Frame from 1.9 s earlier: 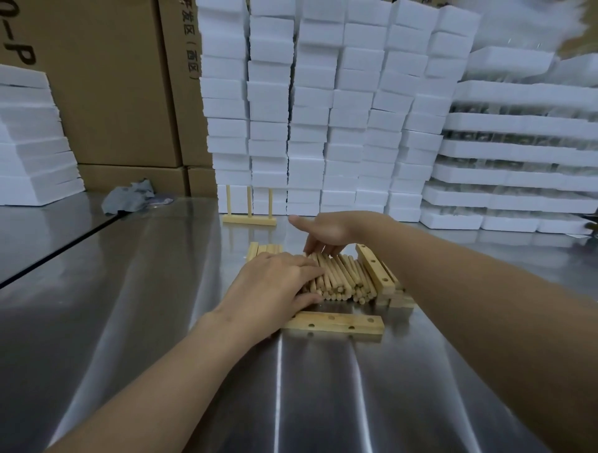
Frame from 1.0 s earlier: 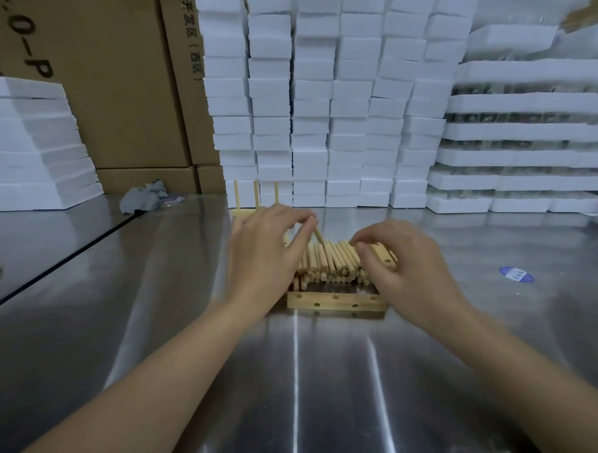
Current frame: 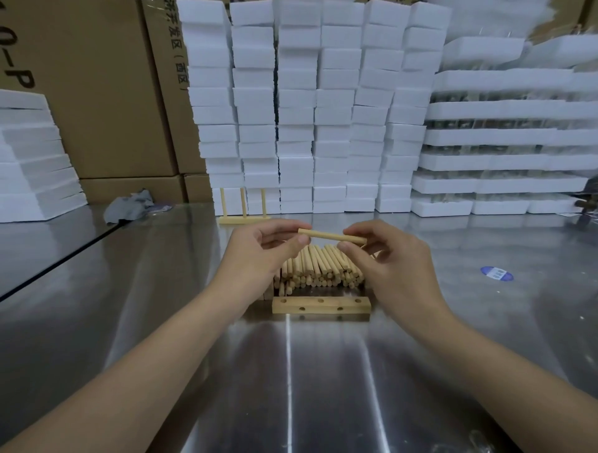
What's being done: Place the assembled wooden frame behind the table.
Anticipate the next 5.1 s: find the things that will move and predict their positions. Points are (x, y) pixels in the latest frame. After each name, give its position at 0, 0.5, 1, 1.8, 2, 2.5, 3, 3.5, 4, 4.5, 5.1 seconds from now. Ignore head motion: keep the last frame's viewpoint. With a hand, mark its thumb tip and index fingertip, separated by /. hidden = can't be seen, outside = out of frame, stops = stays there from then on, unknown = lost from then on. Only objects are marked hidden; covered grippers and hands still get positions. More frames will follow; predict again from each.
wooden base strip with holes: (320, 305) (320, 305) (322, 307) (321, 307) (322, 307) (312, 309) (310, 310) (310, 310) (311, 310) (332, 307) (332, 307)
thin wooden dowel: (332, 236) (315, 235) (291, 281) (288, 294) (286, 298) (288, 281) (287, 286) (286, 285) (288, 284) (295, 283) (295, 283)
left hand: (304, 237)/(306, 226) (288, 219)/(295, 213) (292, 252)/(299, 246) (291, 280)/(294, 268) (290, 283)/(294, 272) (293, 261)/(298, 253) (291, 263)/(295, 261) (299, 252)/(294, 262) (297, 255)/(294, 236) (274, 244)/(278, 232) (289, 267)/(292, 258)
right hand: (342, 244)/(345, 236) (333, 254)/(332, 250) (326, 308)/(314, 296) (324, 306)/(315, 297) (325, 307)/(315, 299) (289, 286)/(286, 294) (291, 287)/(298, 308) (291, 291)/(288, 296) (291, 291)/(297, 297) (344, 266)/(339, 262) (344, 269)/(335, 266)

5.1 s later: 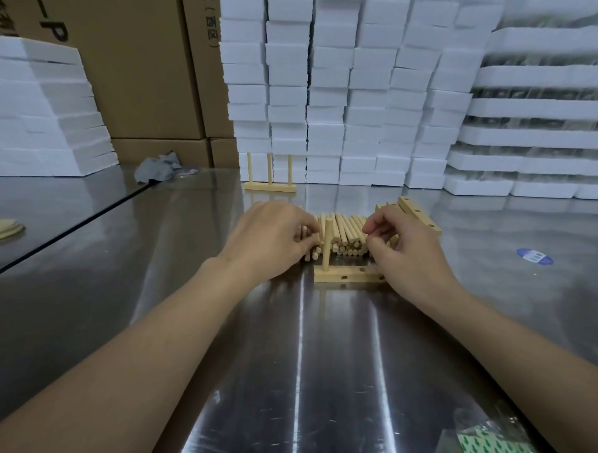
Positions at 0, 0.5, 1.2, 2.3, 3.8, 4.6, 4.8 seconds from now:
wooden base strip with holes: (355, 275) (355, 275) (355, 275) (355, 275) (355, 275) (359, 294) (358, 297)
thin wooden dowel: hidden (341, 193) (362, 209) (368, 242) (366, 245) (372, 247) (372, 249)
left hand: (317, 232)/(320, 224) (304, 177)/(313, 169) (345, 196)/(347, 179) (342, 233)/(373, 211) (340, 231)/(375, 219) (345, 204)/(373, 197) (372, 205)/(385, 229)
right hand: (374, 238)/(365, 234) (362, 214)/(362, 197) (358, 224)/(358, 226) (354, 248)/(365, 255) (356, 249)/(363, 263) (373, 220)/(383, 238) (366, 221)/(370, 242)

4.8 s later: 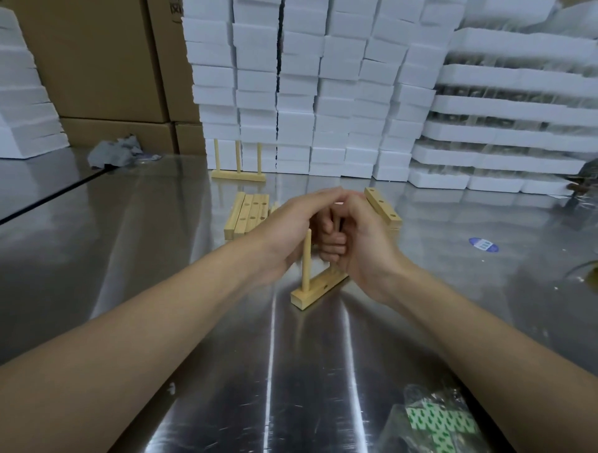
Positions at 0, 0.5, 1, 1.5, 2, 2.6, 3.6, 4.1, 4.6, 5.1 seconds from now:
wooden base strip with holes: (321, 285) (316, 284) (315, 285) (315, 285) (315, 283) (294, 277) stops
thin wooden dowel: (335, 237) (331, 265) (333, 265) (334, 244) (334, 246) (291, 252) stops
thin wooden dowel: hidden hidden hidden hidden hidden hidden (333, 180) (338, 244) (329, 184) (336, 242)
left hand: (336, 194)/(349, 218) (338, 202)/(352, 215) (334, 208)/(351, 219) (337, 211)/(355, 219) (306, 186)/(347, 206) (182, 149)/(203, 172) (217, 151)/(231, 176) (256, 159)/(259, 191) (321, 177)/(319, 158) (338, 213)/(342, 200)
right hand: (330, 210)/(333, 230) (336, 212)/(347, 226) (335, 214)/(347, 231) (337, 217)/(347, 237) (322, 254)/(317, 246) (319, 236)/(303, 231) (349, 165)/(347, 163) (343, 216)/(330, 209) (350, 211)/(356, 205) (329, 248)/(336, 263)

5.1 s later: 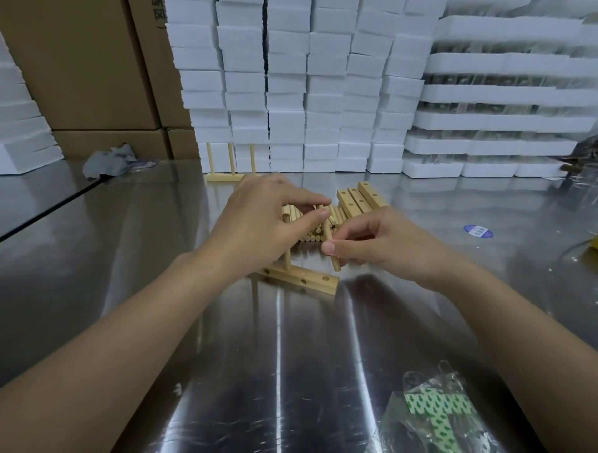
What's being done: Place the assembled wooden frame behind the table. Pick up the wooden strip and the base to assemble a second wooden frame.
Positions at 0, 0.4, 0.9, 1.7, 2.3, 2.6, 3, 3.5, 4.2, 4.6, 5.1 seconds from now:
wooden base strip with holes: (295, 276) (295, 276) (295, 276) (295, 276) (295, 276) (295, 276) (295, 276) (289, 273) (291, 166) (263, 186) (231, 178)
thin wooden dowel: hidden hidden hidden hidden hidden hidden hidden (245, 236) (266, 141) (239, 164) (210, 156)
thin wooden dowel: (287, 257) (287, 257) (287, 257) hidden hidden hidden hidden (286, 241) (292, 140) (262, 164) (231, 157)
thin wooden dowel: (330, 239) (326, 248) (326, 245) (328, 241) (326, 242) (326, 243) (324, 249) (328, 242) (313, 137) (283, 161) (250, 156)
left hand: (330, 210)/(334, 197) (333, 216)/(338, 200) (330, 219)/(337, 202) (338, 218)/(345, 199) (304, 217)/(344, 203) (304, 212)/(335, 205) (305, 216)/(334, 212) (170, 200)/(193, 200) (188, 206)/(203, 211) stops
right hand: (323, 245)/(332, 259) (319, 256)/(331, 267) (325, 259)/(326, 257) (320, 254)/(325, 256) (322, 215)/(308, 236) (318, 215)/(329, 229) (318, 214)/(319, 224) (314, 243)/(319, 254) (310, 139)/(317, 149) (279, 164)/(287, 169) (246, 161)/(253, 167)

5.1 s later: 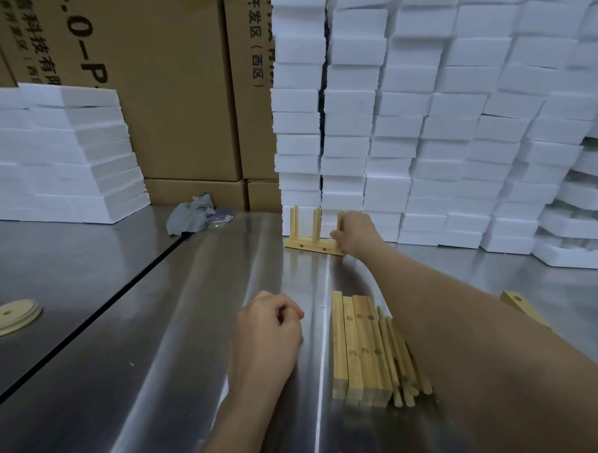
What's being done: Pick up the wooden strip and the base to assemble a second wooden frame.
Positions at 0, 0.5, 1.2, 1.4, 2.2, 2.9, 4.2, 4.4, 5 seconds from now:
wooden base strip with holes: (549, 339) (549, 339) (549, 339) (549, 339) (553, 339) outside stops
left hand: (281, 307)/(302, 319) (280, 307)/(301, 318) (282, 306)/(299, 318) (291, 304)/(309, 311) (307, 302)/(328, 308) (305, 299)/(322, 309) (307, 298)/(323, 308) (329, 287)/(346, 295) (399, 343)/(404, 336)
right hand: (335, 232)/(343, 238) (339, 227)/(347, 231) (348, 218)/(365, 224) (400, 211)/(411, 225) (546, 331)/(597, 373) outside (471, 348)/(478, 346) (468, 354)/(480, 354) (482, 356)/(495, 352)

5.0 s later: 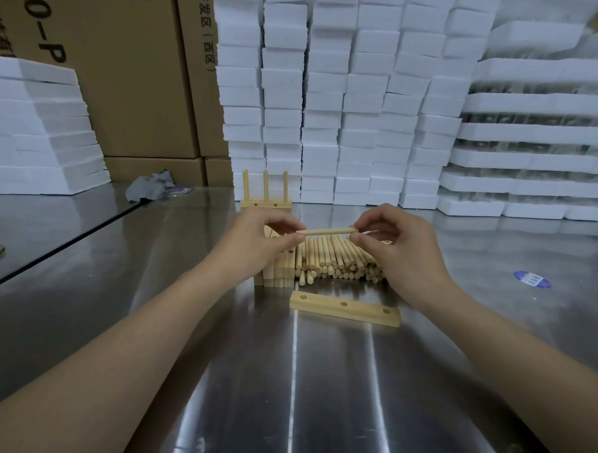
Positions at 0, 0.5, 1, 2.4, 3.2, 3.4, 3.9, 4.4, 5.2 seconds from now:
wooden base strip with holes: (345, 309) (345, 309) (346, 309) (346, 301) (342, 303) (343, 303) (351, 309) (351, 307) (360, 307)
thin wooden dowel: (329, 231) (328, 231) (356, 233) (319, 267) stops
left hand: (301, 237)/(305, 232) (300, 242)/(304, 234) (319, 306)/(318, 293) (309, 306)/(310, 293) (311, 305)/(311, 293) (311, 305)/(311, 291) (308, 305)/(313, 292) (311, 304)/(312, 289) (314, 274)/(316, 242)
right hand: (354, 237)/(358, 229) (350, 237)/(355, 224) (364, 212)/(361, 216) (315, 255)/(309, 257) (307, 261)/(321, 265) (305, 262)/(323, 265) (308, 257)/(323, 254) (306, 268)/(328, 268) (384, 198)/(364, 228)

